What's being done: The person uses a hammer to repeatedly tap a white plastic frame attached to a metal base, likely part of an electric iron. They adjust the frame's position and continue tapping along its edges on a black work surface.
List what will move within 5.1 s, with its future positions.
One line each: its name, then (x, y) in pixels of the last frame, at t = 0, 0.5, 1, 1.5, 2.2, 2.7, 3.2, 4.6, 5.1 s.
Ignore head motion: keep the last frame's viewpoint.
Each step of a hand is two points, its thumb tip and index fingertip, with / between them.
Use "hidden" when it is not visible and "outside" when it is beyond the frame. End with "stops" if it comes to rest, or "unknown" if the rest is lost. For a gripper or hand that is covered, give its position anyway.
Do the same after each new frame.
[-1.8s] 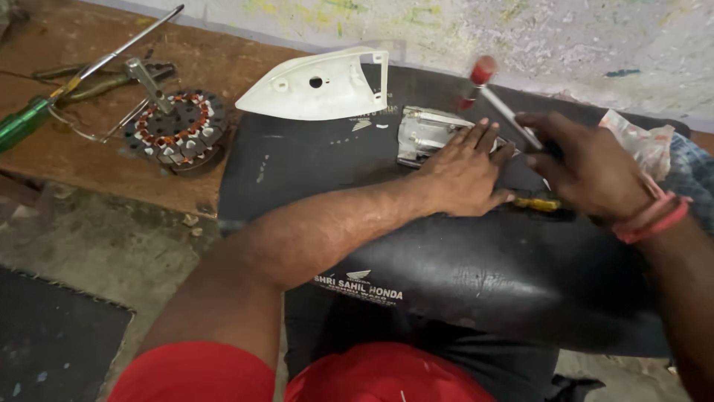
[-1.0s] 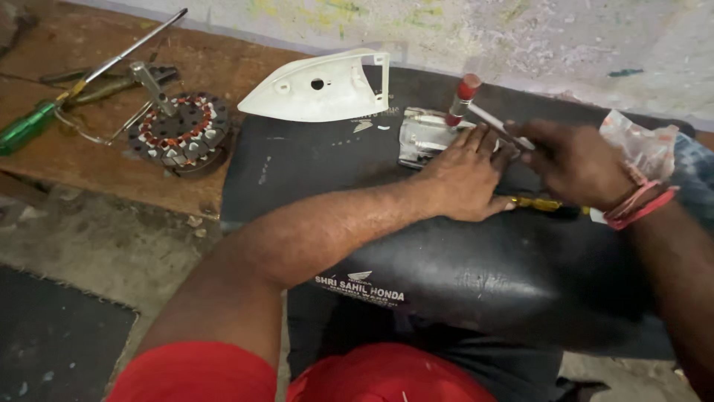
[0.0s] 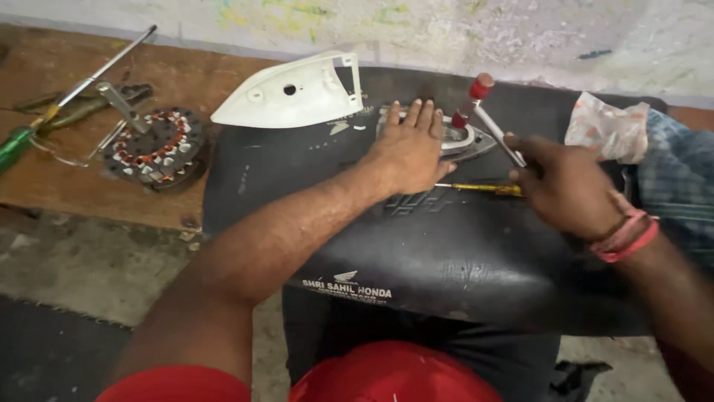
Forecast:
red-tipped hammer with black grip: (517, 159) (517, 162) (539, 154) (557, 141) (570, 155) stops
metal iron base with white frame: (430, 135) (432, 133) (435, 132) (432, 127) (426, 134) (448, 150) stops
left hand: (448, 167)/(434, 111) (452, 165)/(438, 111) (455, 161)/(440, 107) (453, 138)/(426, 102) (422, 112)/(408, 92) (424, 118)/(419, 108) (433, 126)/(428, 117) (430, 148)/(431, 112) (430, 145)/(435, 107)
right hand: (512, 173)/(508, 136) (513, 182)/(508, 148) (531, 169)/(535, 134) (530, 153)/(546, 138) (436, 170)/(458, 137) (487, 154)/(477, 131) (477, 143)/(485, 139) (470, 141)/(486, 136) (470, 142)/(490, 134)

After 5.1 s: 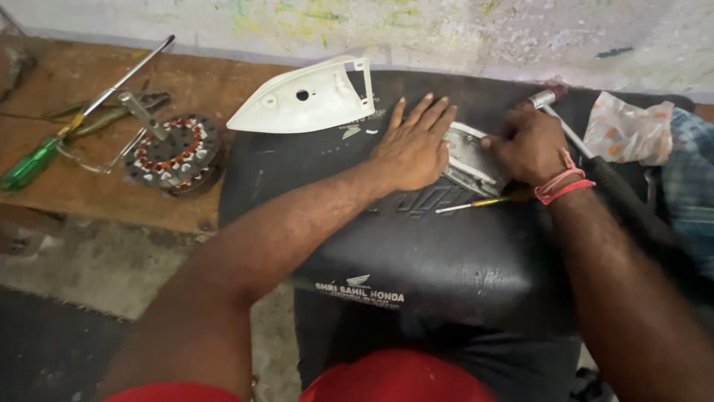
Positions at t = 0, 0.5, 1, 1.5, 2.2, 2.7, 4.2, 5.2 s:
metal iron base with white frame: (462, 153) (460, 153) (463, 149) (462, 151) (460, 150) (458, 149) (444, 141) (442, 144)
left hand: (443, 147)/(448, 109) (456, 153)/(474, 122) (463, 149)/(478, 97) (442, 127)/(445, 111) (437, 129)/(417, 121) (429, 130)/(422, 122) (442, 114)/(433, 99) (437, 120)/(436, 99)
right hand: (484, 144)/(505, 135) (483, 142)/(504, 135) (470, 174)/(499, 139) (468, 178)/(499, 141) (470, 180)/(499, 141) (467, 175)/(497, 139) (457, 133)/(461, 104) (449, 122)/(454, 105)

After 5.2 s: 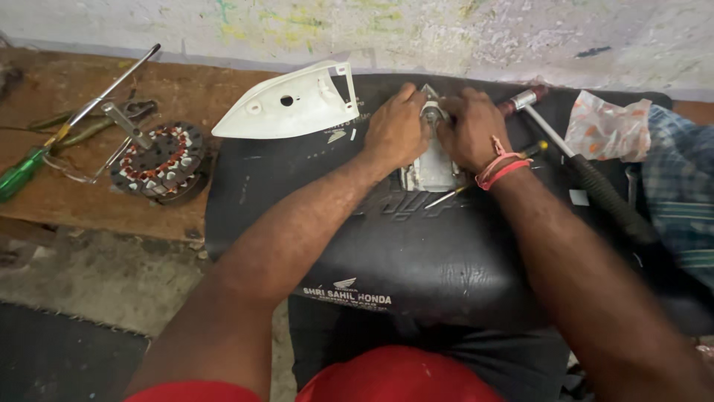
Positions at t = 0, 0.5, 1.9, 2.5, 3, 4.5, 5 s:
red-tipped hammer with black grip: (570, 154) (570, 151) (512, 119) (502, 133) (507, 143) (556, 151) (556, 151)
left hand: (425, 122)/(424, 101) (433, 124)/(432, 96) (432, 130)/(430, 113) (434, 123)/(436, 107) (434, 123)/(445, 91) (434, 128)/(447, 105) (433, 125)/(458, 106)
right hand: (437, 123)/(442, 106) (558, 151)/(568, 138) (500, 110)/(490, 81) (496, 137)/(489, 104) (502, 150)/(495, 116) (459, 162)/(462, 146) (459, 163)/(462, 139)

